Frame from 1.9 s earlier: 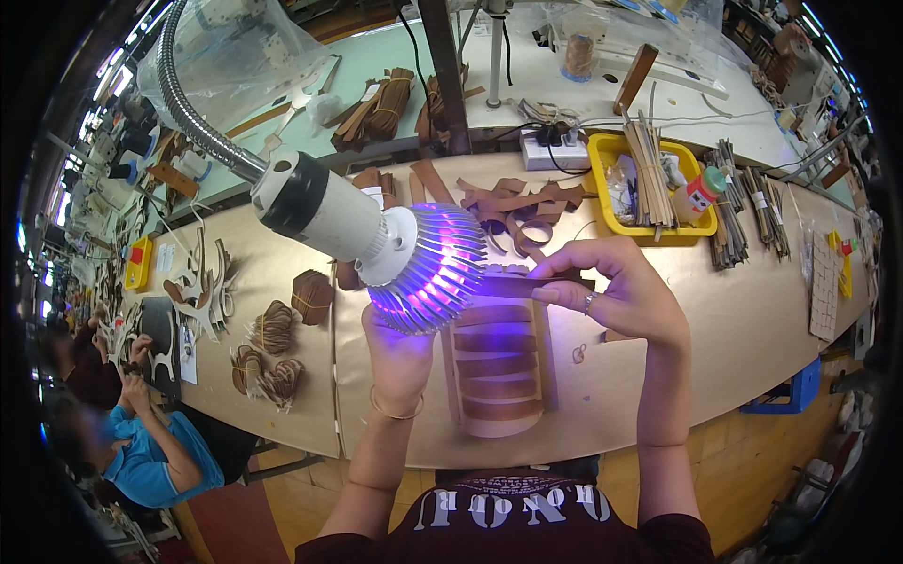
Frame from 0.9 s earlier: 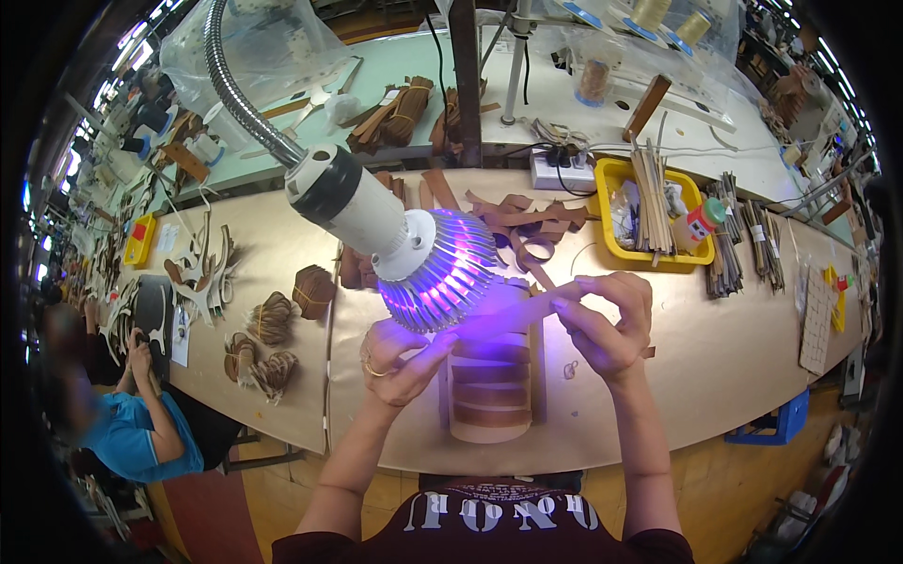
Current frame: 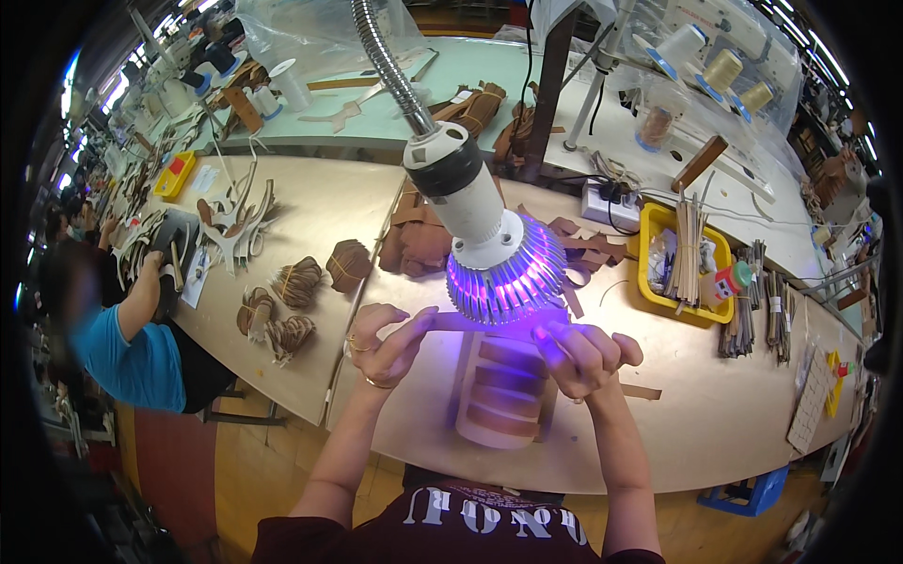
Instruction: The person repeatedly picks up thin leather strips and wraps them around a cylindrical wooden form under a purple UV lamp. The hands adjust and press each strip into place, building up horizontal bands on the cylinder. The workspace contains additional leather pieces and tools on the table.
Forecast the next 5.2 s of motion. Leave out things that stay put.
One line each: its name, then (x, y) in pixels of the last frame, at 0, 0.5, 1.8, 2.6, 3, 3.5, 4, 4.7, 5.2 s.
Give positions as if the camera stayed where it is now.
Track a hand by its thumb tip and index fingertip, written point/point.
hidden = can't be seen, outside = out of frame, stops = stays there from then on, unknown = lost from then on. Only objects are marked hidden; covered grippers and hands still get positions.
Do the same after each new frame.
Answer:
brown leather strip: (635, 391) (635, 391) hidden (618, 400) (625, 290) (637, 282) (603, 284) (567, 321) (545, 341)
left hand: (431, 318)/(429, 314) (441, 327)/(444, 323) (454, 251)/(461, 240) (506, 231)/(502, 206) (530, 234)/(540, 214) (528, 255)/(540, 230) (536, 325)/(547, 295) (487, 327)/(492, 300) (458, 344)/(466, 332)
right hand: (542, 330)/(542, 334) (559, 332)/(561, 340) (610, 372)/(621, 345) (608, 405)/(620, 393) (603, 307)/(613, 286) (617, 273)/(613, 275) (627, 259)/(627, 255) (644, 321)/(648, 296) (602, 378)/(611, 361)

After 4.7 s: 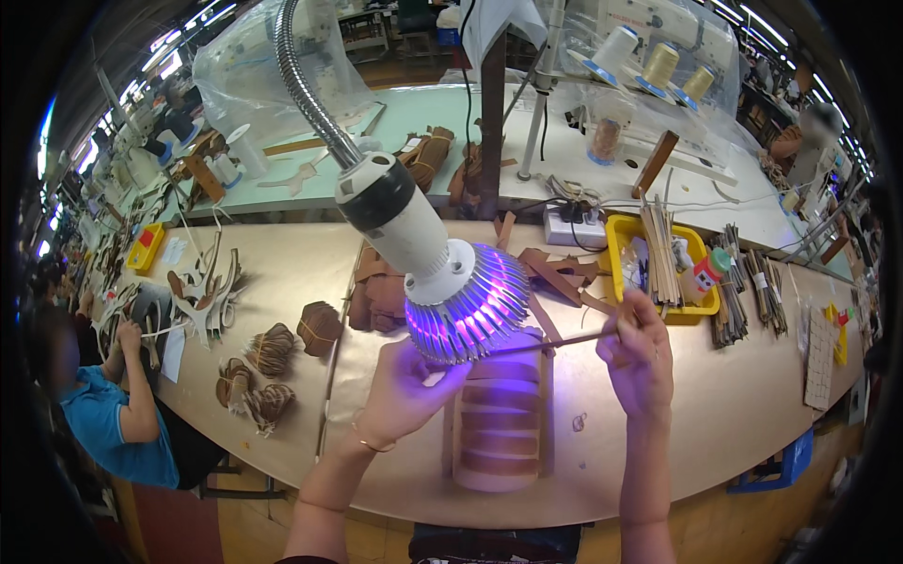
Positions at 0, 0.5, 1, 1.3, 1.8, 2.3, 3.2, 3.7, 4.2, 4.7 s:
brown leather strip: (543, 345) (527, 380) (538, 375) (537, 362) (627, 396) (616, 329) hidden hidden hidden hidden
brown leather strip: hidden hidden hidden hidden hidden hidden (493, 240) (500, 220) (510, 245) (525, 244)
left hand: (464, 370)/(465, 341) (438, 392)/(443, 378) (438, 386)/(444, 378) (437, 379)/(440, 370) (467, 376)/(467, 361) (432, 373)/(436, 364) (485, 230)/(477, 231) (497, 208)/(496, 213) (496, 278)/(516, 271) (489, 290)/(508, 290)
right hand: (628, 330)/(627, 304) (597, 399)/(603, 380) (606, 381)/(616, 374) (596, 370)/(607, 364) (691, 356)/(693, 342) (596, 279)/(595, 253) (532, 317)/(557, 267) (555, 291)/(570, 256) (529, 276)/(524, 249) (529, 275)/(536, 231)

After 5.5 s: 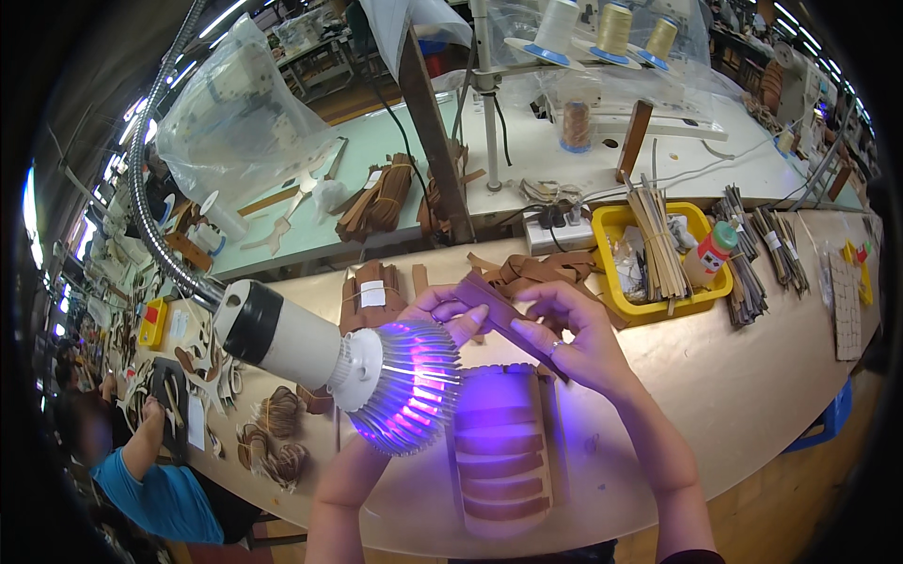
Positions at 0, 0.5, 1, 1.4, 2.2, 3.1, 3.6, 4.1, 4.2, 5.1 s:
brown leather strip: (505, 319) (539, 436) (556, 544) (529, 550) (501, 559) (509, 506) (481, 425) (445, 424) (455, 409) (501, 360)
brown leather strip: hidden hidden hidden hidden (563, 551) (618, 464) stops
left hand: (477, 311)/(469, 287) (503, 445)/(490, 386) (542, 559)/(540, 520) (517, 563)/(506, 529) (471, 553)/(464, 529) (469, 503)/(468, 497) (424, 451)/(423, 437) (397, 461)/(387, 451) (401, 442)/(392, 432) (401, 394)/(392, 368)
right hand: (522, 327)/(519, 300) (564, 439)/(560, 423) (548, 556)/(564, 535) (534, 555)/(552, 546) (575, 543)/(572, 532) (544, 510)/(557, 501) (521, 389)/(542, 396) (488, 388)/(519, 366) (493, 377)/(514, 360) (517, 337)/(531, 349)

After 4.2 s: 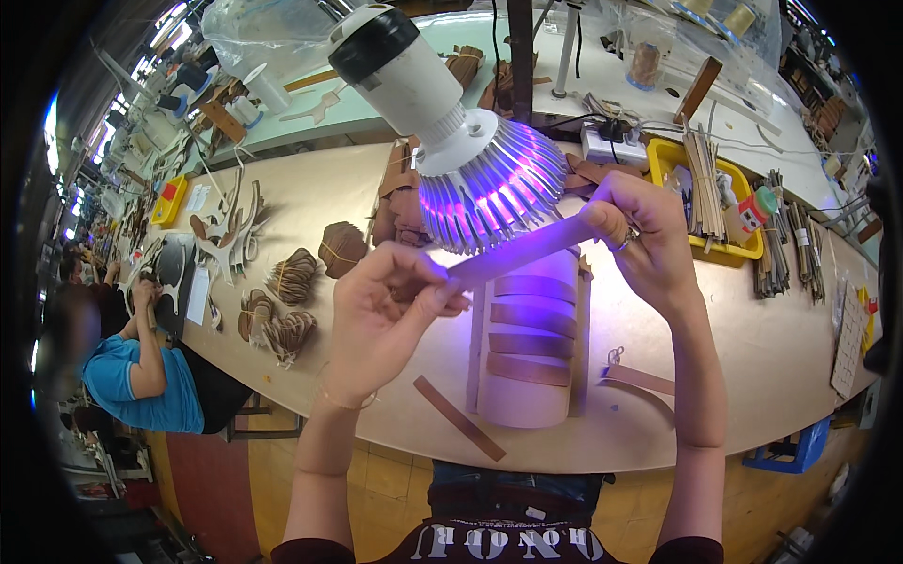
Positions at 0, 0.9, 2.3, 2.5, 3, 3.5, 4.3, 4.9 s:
brown leather strip: (519, 252) (568, 218) (611, 387) (609, 395) (604, 388) (549, 383) (585, 411) (579, 389)
left hand: (448, 286)/(441, 273) (455, 238)/(450, 209) (543, 363)/(540, 340) (542, 370)/(537, 348) (531, 358)/(528, 344) (533, 346)/(528, 333) (592, 381)/(595, 414) (583, 341)/(589, 365)
right hand: (570, 219)/(584, 216) (590, 196)/(594, 220) (673, 407)/(671, 412) (667, 411)/(665, 418) (662, 404)/(661, 414) (577, 448)/(591, 413) (574, 430)/(555, 452) (572, 435)/(541, 441)

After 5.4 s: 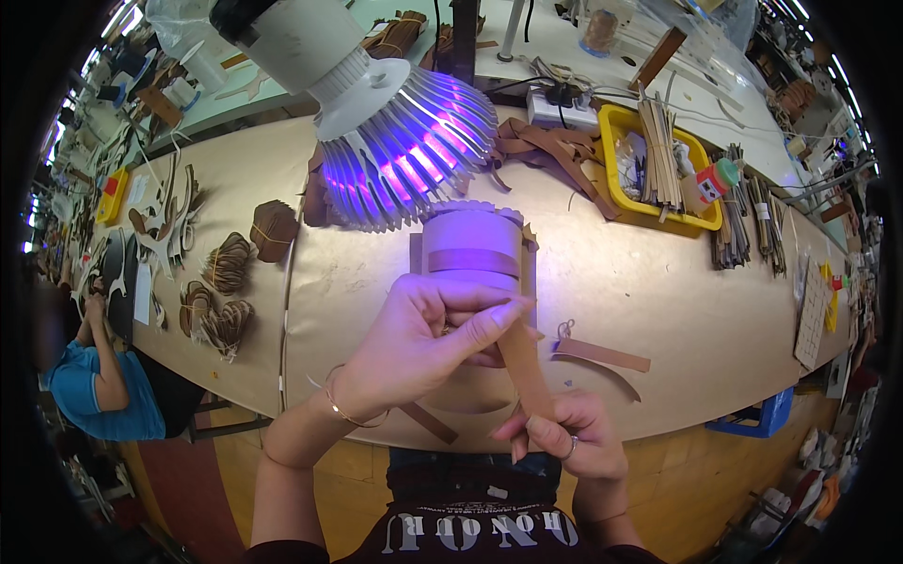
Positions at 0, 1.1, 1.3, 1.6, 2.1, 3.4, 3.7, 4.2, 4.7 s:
brown leather strip: (523, 367) (538, 366) (538, 365) (539, 330) hidden (519, 247) (515, 248) (520, 243) hidden
left hand: (512, 307)/(526, 301) (526, 293)/(539, 281) (522, 294)/(538, 280) (501, 267)/(515, 252) (448, 303)/(456, 272) (420, 260)/(422, 243) (423, 269)/(425, 251) (422, 256)/(423, 242) (400, 261)/(398, 242)
right hand: (531, 420)/(500, 433) (566, 428)/(503, 428) (569, 426)/(505, 429) (573, 384)/(538, 394) (573, 297)/(566, 316) (553, 249)/(526, 229) (553, 254)/(524, 235) (550, 249)/(527, 227) (576, 124)/(565, 102)

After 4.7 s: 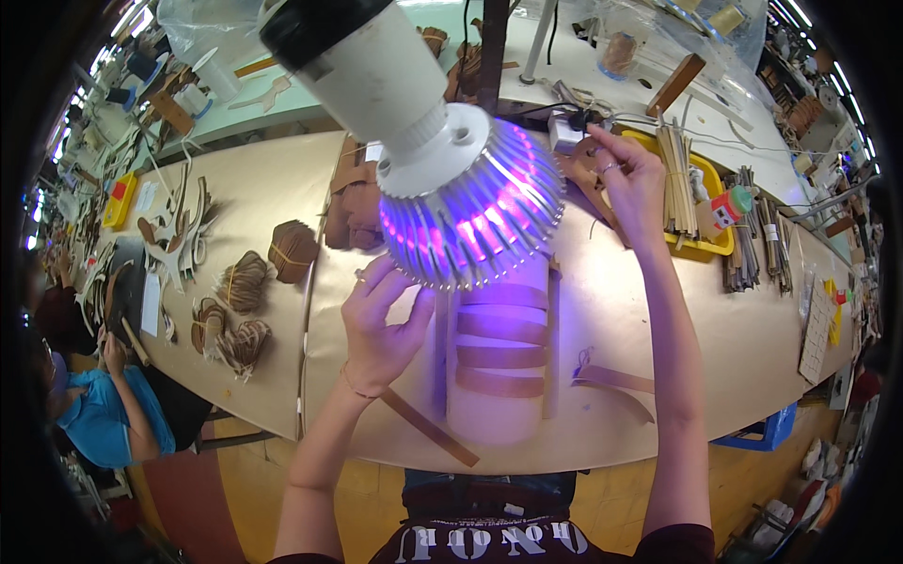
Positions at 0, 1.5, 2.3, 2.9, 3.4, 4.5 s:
brown leather strip: (499, 385) (486, 328) (539, 247) (533, 291) (514, 325) (499, 415)
left hand: (429, 291)/(428, 272) (442, 311)/(426, 280) (451, 255)/(432, 209) (461, 328)/(470, 315) (442, 345)/(432, 339) (425, 385)/(414, 403)
right hand: (601, 154)/(591, 132) (523, 361)/(508, 313) (573, 259)/(570, 217) (590, 295)/(594, 278) (571, 334)/(578, 322) (561, 428)/(569, 447)

